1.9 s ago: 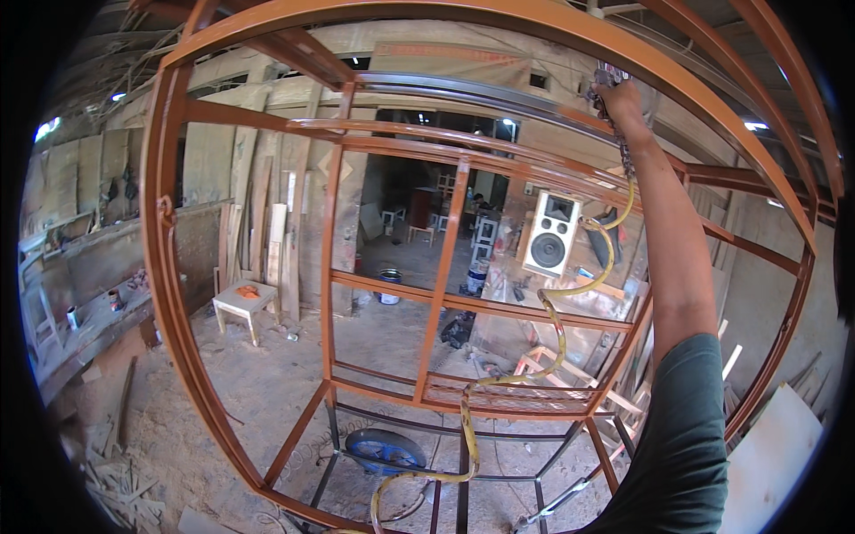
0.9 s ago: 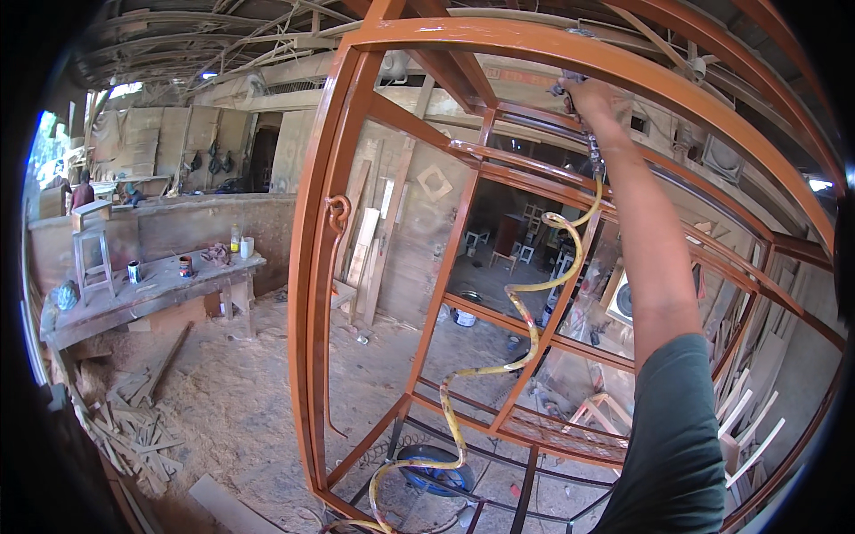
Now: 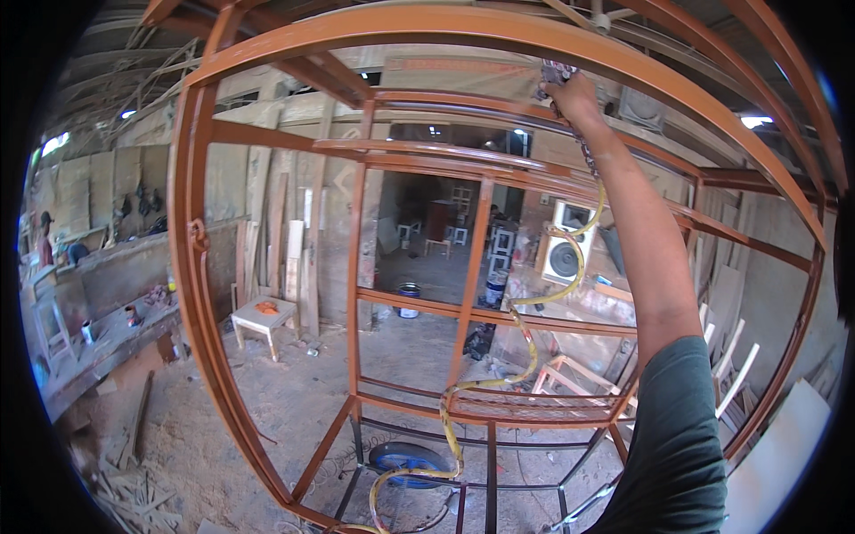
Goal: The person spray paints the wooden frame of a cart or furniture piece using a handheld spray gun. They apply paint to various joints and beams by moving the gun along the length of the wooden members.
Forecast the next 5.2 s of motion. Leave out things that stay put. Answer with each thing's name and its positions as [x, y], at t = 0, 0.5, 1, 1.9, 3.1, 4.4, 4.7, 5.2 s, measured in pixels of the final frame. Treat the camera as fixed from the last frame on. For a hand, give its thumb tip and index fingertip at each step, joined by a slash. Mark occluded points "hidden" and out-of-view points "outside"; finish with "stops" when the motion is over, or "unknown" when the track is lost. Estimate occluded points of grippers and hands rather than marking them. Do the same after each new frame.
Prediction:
metal spray gun with paint cup: [554, 81] [655, 121] [715, 147] [761, 210] [524, 184] [578, 152] [618, 161] [688, 181]
yellow coiled air hose: [494, 382] [573, 394] [616, 396] [633, 452] [440, 377] [480, 354] [518, 352] [586, 374]
left hand: outside outside outside/[476, 524] outside outside outside outside unknown
right hand: [542, 85]/[552, 95] [651, 121]/[659, 121] [704, 149]/[709, 158] [749, 218]/[749, 227] [508, 199]/[504, 200] [559, 158]/[559, 166] [596, 165]/[599, 167] [668, 187]/[678, 188]

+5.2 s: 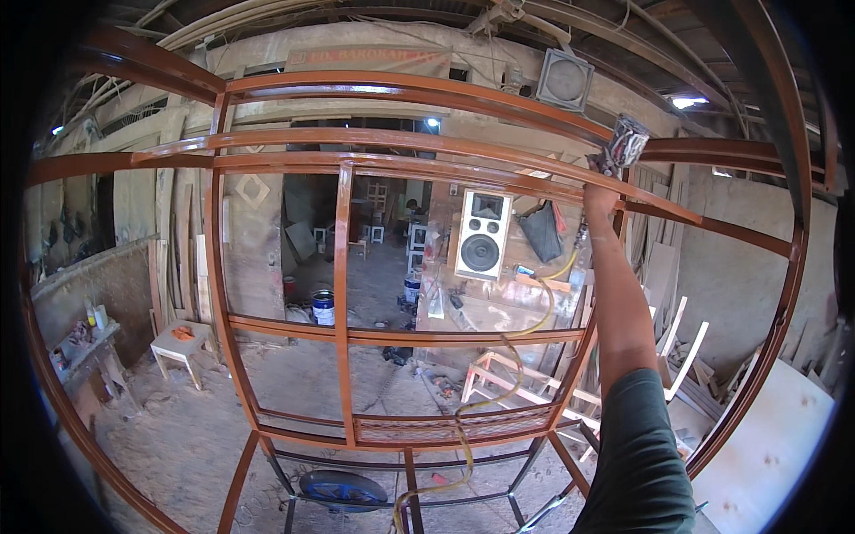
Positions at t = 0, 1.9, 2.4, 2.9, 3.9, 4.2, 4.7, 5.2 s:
metal spray gun with paint cup: [615, 155] [426, 98] [317, 90] [281, 100] [281, 322] [321, 441] outside outside
yellow coiled air hose: [501, 395] [357, 392] [277, 388] [262, 390] [366, 533] outside outside hidden
right hand: [589, 162]/[601, 164] [396, 115]/[402, 120] [289, 112]/[298, 112] [256, 121]/[264, 118] [280, 352]/[284, 347] [318, 484]/[323, 467] outside unknown

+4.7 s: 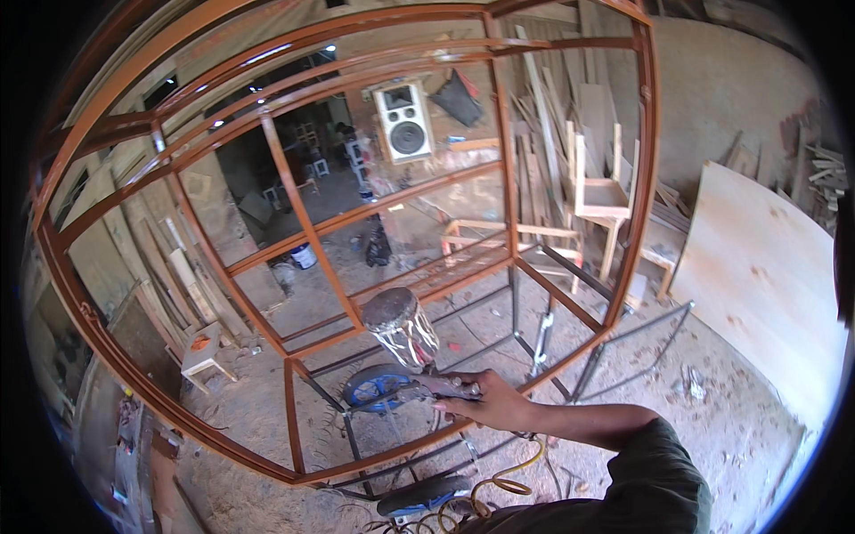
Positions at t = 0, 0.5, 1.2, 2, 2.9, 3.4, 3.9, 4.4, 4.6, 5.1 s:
metal spray gun with paint cup: [417, 358] [579, 419] [637, 418] [609, 426] [550, 441] [355, 491] [227, 525] [211, 522] [214, 520] [206, 493]
yellow coiled air hose: [492, 491] [510, 527] [504, 523] outside outside outside outside outside outside outside
left hand: outside/[400, 533] outside [427, 529]/[419, 530] outside outside outside outside outside outside outside
right hand: [438, 408]/[436, 391] [573, 459]/[575, 439] [616, 448]/[625, 432] [596, 457]/[599, 448] [545, 470]/[543, 463] [363, 526]/[358, 513] outside outside/[221, 532] outside/[225, 531] [222, 523]/[215, 508]

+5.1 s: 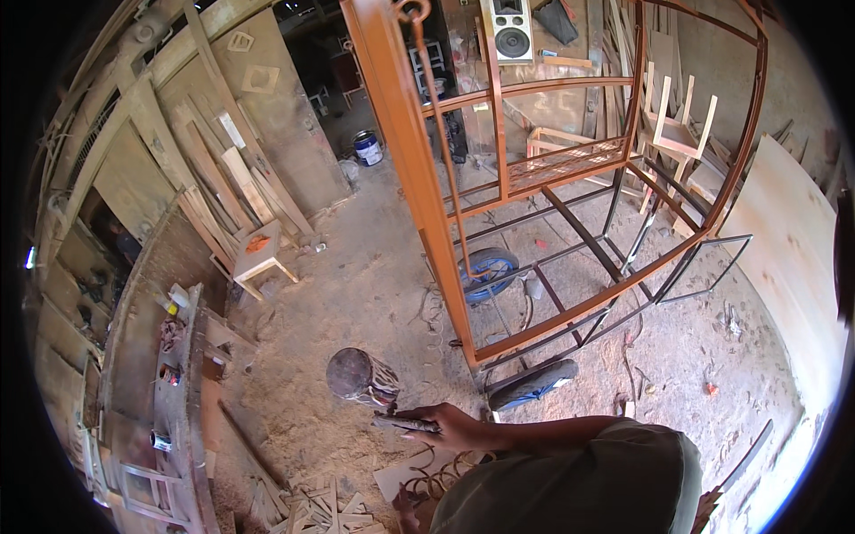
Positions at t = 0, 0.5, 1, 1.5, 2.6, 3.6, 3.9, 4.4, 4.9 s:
metal spray gun with paint cup: [381, 398] [332, 313] [343, 262] [394, 261] [595, 288] [553, 221] [538, 202] [571, 232] [605, 276]
yellow coiled air hose: [434, 473] [370, 429] [344, 369] [316, 329] [388, 228] [401, 214] [402, 216] [403, 220] [404, 224]
left hand: [403, 482]/[416, 490] [329, 413]/[338, 425] [312, 352]/[316, 355] [293, 307]/[297, 309] [340, 216]/[349, 226] [354, 206]/[363, 217] [351, 210]/[361, 219] [353, 209]/[363, 218] [358, 208]/[369, 218]
right hand: [411, 437]/[397, 417] [343, 352]/[340, 333] [333, 292]/[344, 280] [369, 279]/[384, 275] [576, 278]/[582, 289] [532, 223]/[543, 228] [519, 206]/[529, 210] [550, 232]/[558, 239] [587, 267]/[595, 282]

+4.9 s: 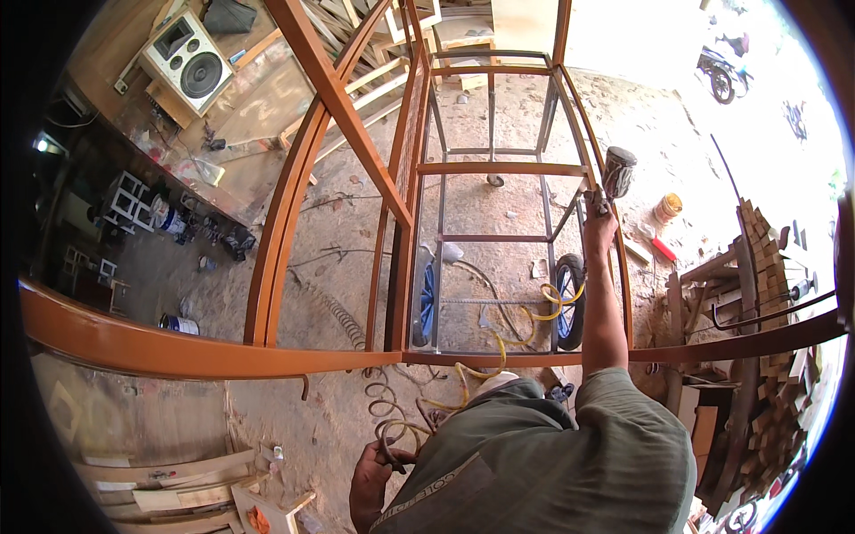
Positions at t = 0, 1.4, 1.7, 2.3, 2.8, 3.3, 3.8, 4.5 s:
metal spray gun with paint cup: [608, 187] [472, 144] [515, 133] [621, 139] [600, 181] [602, 193] [599, 205] [493, 174]
yellow coiled air hose: [434, 394] [427, 395] [431, 406] [435, 419] [430, 419] [428, 415] [428, 415] [420, 414]
left hand: [390, 463]/[392, 442] [401, 479]/[397, 461] [402, 486]/[400, 458] [395, 479]/[397, 450] [393, 480]/[395, 449] stops
right hand: [590, 196]/[597, 198] [460, 161]/[468, 168] [500, 152]/[506, 158] [606, 150]/[612, 156] [583, 192]/[591, 194] [579, 206]/[591, 206] [575, 216]/[587, 217] [483, 203]/[489, 196]

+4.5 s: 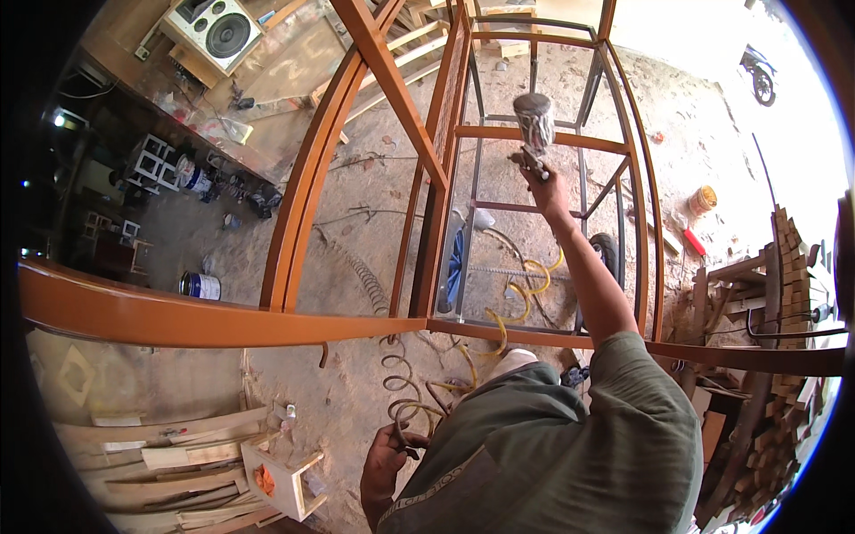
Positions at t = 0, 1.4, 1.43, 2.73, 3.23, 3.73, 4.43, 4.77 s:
metal spray gun with paint cup: [534, 142] [463, 253] [462, 257] [535, 296] [399, 450] [247, 342] [238, 193] [235, 169]
yellow coiled air hose: [441, 387] [418, 414] [418, 415] [379, 434] [328, 441] [235, 399] [146, 243] [137, 208]
left hand: [407, 450]/[407, 424] [380, 458]/[385, 434] [380, 458]/[385, 434] [340, 450]/[349, 440] [299, 446]/[307, 435] [204, 412]/[212, 415] [105, 290]/[114, 282] [101, 245]/[107, 242]
right hand: [522, 171]/[528, 164] [481, 288]/[478, 267] [481, 294]/[477, 274] [510, 344]/[526, 319] [388, 477]/[389, 457] [265, 382]/[256, 358] [234, 227]/[239, 207] [227, 200]/[233, 185]

